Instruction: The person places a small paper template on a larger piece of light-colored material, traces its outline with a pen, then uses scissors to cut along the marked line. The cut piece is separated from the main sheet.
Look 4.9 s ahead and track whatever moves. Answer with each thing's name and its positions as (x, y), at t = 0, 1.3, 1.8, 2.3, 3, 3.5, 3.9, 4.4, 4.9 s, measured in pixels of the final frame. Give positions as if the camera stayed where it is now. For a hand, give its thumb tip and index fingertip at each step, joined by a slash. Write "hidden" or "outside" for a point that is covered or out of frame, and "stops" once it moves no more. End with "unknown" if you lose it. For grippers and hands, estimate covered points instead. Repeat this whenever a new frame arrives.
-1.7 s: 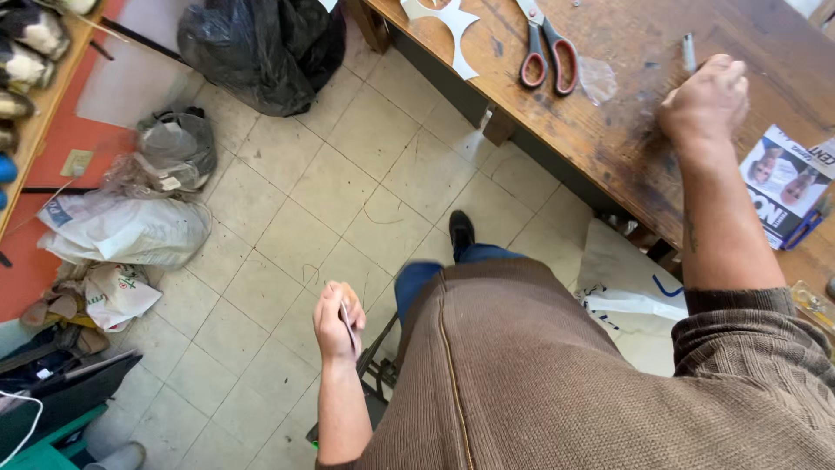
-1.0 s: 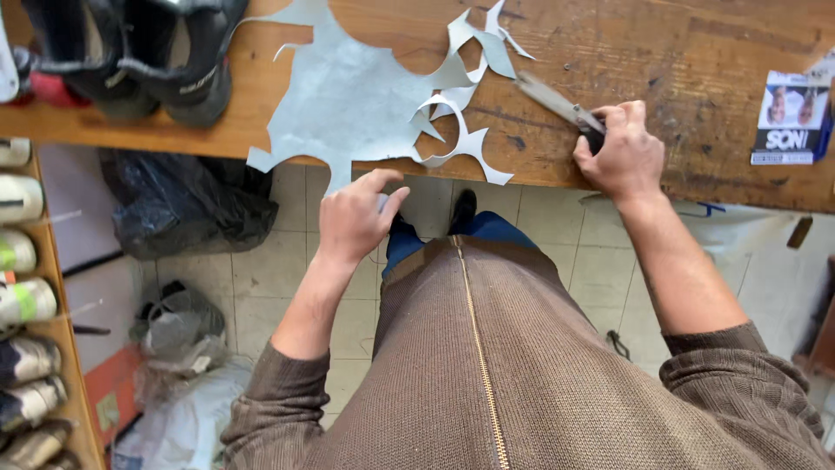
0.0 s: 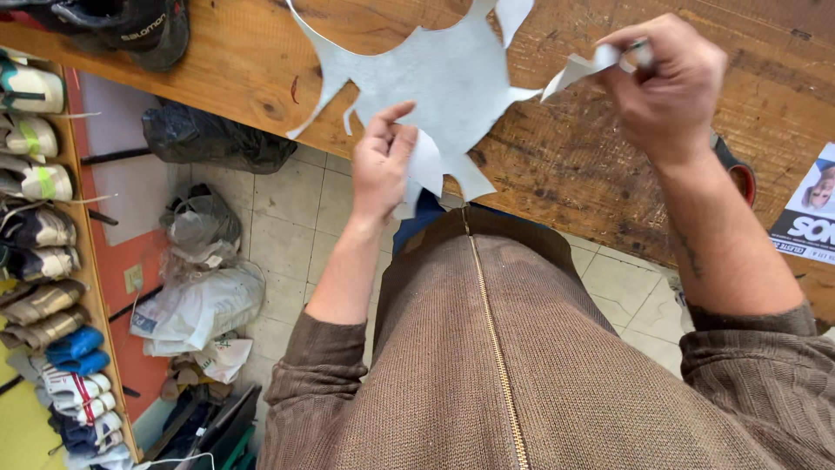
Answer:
small rounded white paper template: (424, 161) (523, 197) (524, 184) (553, 172) (514, 158) (491, 141) stops
irregular pale leather sheet: (434, 91) (488, 90) (497, 75) (477, 82) (485, 74) stops
clear ballpoint pen with blue tip: (639, 55) (567, 206) (563, 197) (594, 195) (562, 171) (534, 136) (529, 135) (528, 135) (533, 152)
left hand: (413, 127)/(411, 105) (404, 91)/(385, 33) (416, 88)/(388, 73) (343, 92)/(338, 75) (448, 156)/(462, 103) (452, 149)/(461, 103) (451, 141)/(463, 133) (448, 155)/(469, 152) (452, 154)/(469, 151)
right hand: (605, 47)/(606, 49) (544, 199)/(544, 201) (540, 189)/(545, 186) (572, 188)/(575, 181) (527, 171)/(531, 164) (508, 145)/(508, 139) (504, 140)/(518, 138) (507, 143)/(524, 140) (514, 160)/(532, 148)

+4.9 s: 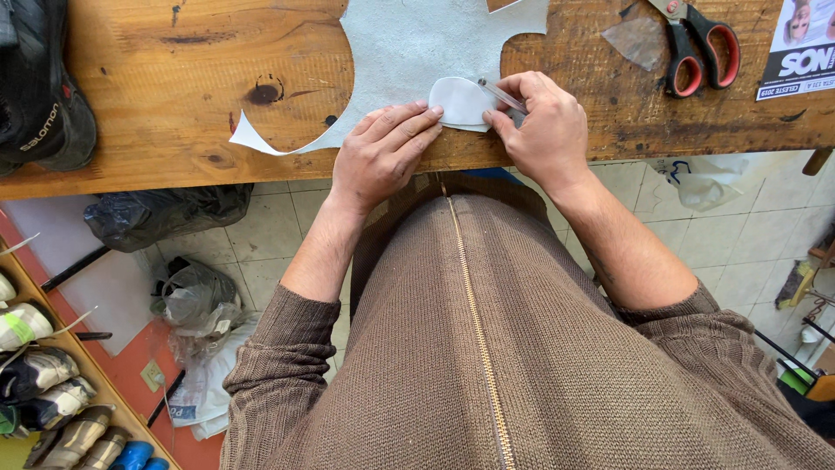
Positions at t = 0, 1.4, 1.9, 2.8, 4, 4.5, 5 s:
small rounded white paper template: (461, 102) (456, 104) (455, 105) (457, 106) (445, 104) (442, 102) (451, 107)
clear ballpoint pen with blue tip: (505, 98) (498, 119) (499, 115) (513, 119) (505, 108) (641, 63) (595, 117)
left hand: (425, 135)/(441, 124) (424, 145)/(442, 133) (424, 155)/(454, 134) (419, 150)/(449, 124) (493, 171)/(481, 114) (494, 154)/(480, 111) (463, 142)/(470, 113)
right hand: (488, 114)/(502, 95) (483, 124)/(491, 100) (483, 121)/(488, 100) (497, 130)/(493, 104) (484, 115)/(493, 111) (632, 39)/(573, 66) (562, 117)/(540, 107)

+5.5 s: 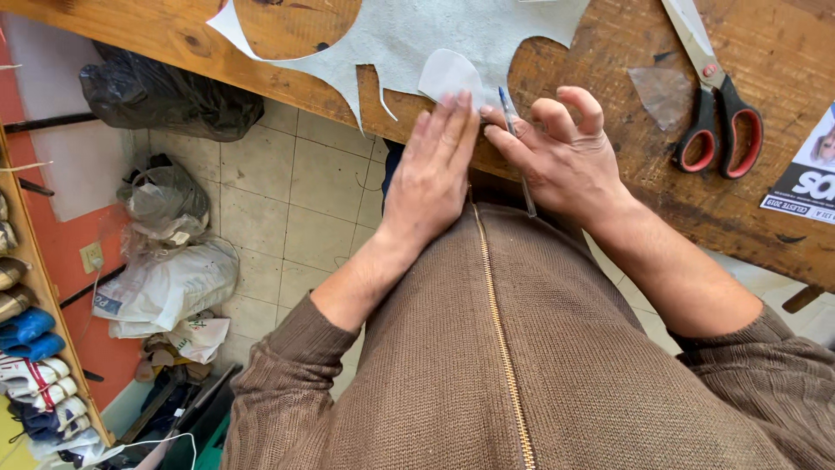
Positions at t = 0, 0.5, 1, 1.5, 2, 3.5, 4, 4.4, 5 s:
clear ballpoint pen with blue tip: (518, 150) (510, 150) (514, 152) (514, 151) (514, 151) (451, 11) (447, 16) stops
left hand: (460, 156)/(477, 110) (470, 154)/(474, 109) (475, 153)/(473, 102) (487, 139)/(469, 92) (476, 130)/(462, 89) (455, 126)/(452, 89) (452, 127)/(453, 94) stops
right hand: (530, 141)/(491, 129) (515, 139)/(484, 127) (517, 135)/(488, 133) (490, 141)/(487, 131) (484, 148)/(483, 132) (410, 55)/(429, 57) (410, 59)/(426, 60) stops

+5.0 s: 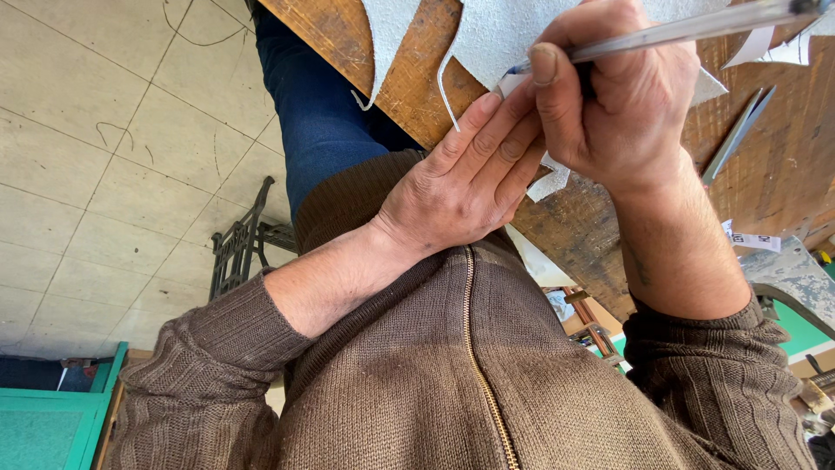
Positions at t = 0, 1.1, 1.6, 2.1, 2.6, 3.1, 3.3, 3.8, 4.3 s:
clear ballpoint pen with blue tip: (665, 34) (670, 37) (678, 33) (680, 31) (666, 33) (638, 27) (663, 25) (706, 29) (733, 40)
left hand: (530, 170)/(549, 119) (531, 171)/(552, 119) (532, 174)/(558, 115) (539, 173)/(567, 110) (536, 167)/(567, 102) (542, 167)/(575, 98) (540, 167)/(573, 100) (544, 166)/(573, 103) (562, 152)/(590, 85)
right hand: (548, 48)/(554, 47) (553, 45)/(553, 50) (567, 39)/(569, 43) (583, 33)/(582, 39) (578, 39)/(577, 44) (601, 22)/(622, 56) (596, 24)/(589, 36) (595, 25)/(581, 38) (619, 22)/(608, 26)

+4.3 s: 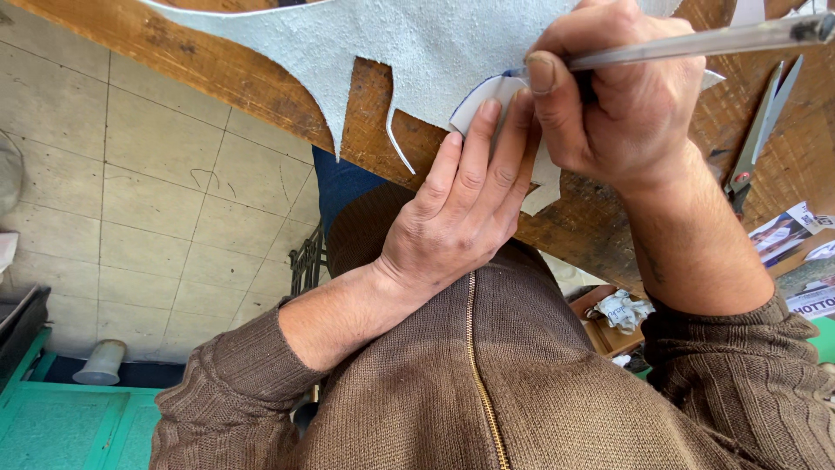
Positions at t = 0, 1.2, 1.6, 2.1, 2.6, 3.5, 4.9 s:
clear ballpoint pen with blue tip: (672, 48) (737, 154) (708, 132) (696, 96) (683, 100) (684, 112) (690, 123)
left hand: (520, 179)/(538, 111) (535, 160)/(548, 101) (534, 143)/(546, 94) (529, 138)/(541, 96) (530, 142)/(537, 101) (528, 145)/(536, 100) (528, 150)/(537, 107)
right hand: (543, 54)/(545, 52) (624, 118)/(604, 106) (600, 107)/(597, 104) (582, 79)/(580, 73) (576, 81)/(574, 69) (569, 90)/(573, 68) (584, 97)/(590, 83)

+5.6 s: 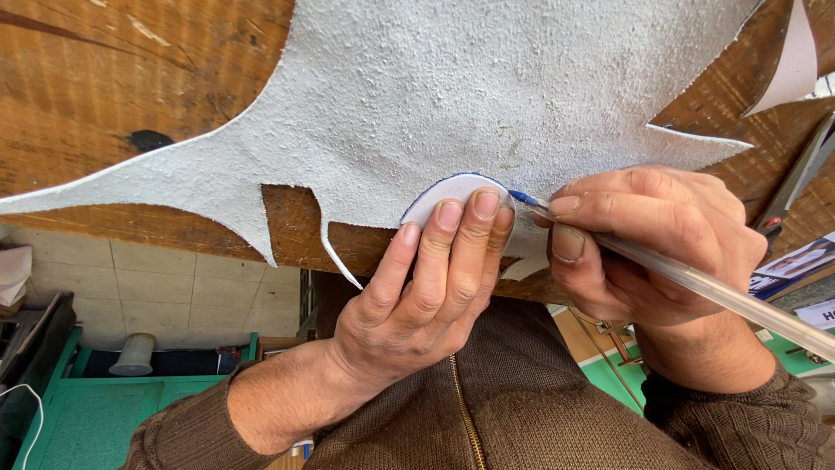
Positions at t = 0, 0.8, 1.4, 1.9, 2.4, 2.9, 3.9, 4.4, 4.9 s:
clear ballpoint pen with blue tip: (685, 277) (680, 275) (677, 277) (682, 283) (732, 278) (703, 279) (690, 284) (688, 297) (686, 303)
left hand: (495, 250)/(506, 210) (498, 250)/(505, 210) (498, 248)/(506, 211) (509, 265)/(510, 213) (514, 263)/(510, 217) (510, 258)/(509, 211) (510, 255)/(510, 209) (510, 248)/(509, 209) (510, 244)/(509, 210)
right hand: (568, 220)/(569, 205) (567, 218)/(568, 209) (568, 228)/(570, 213) (573, 234)/(578, 222) (583, 237)/(577, 220) (565, 232)/(570, 213) (563, 233)/(568, 223) (558, 249)/(558, 238) (552, 247)/(556, 241)

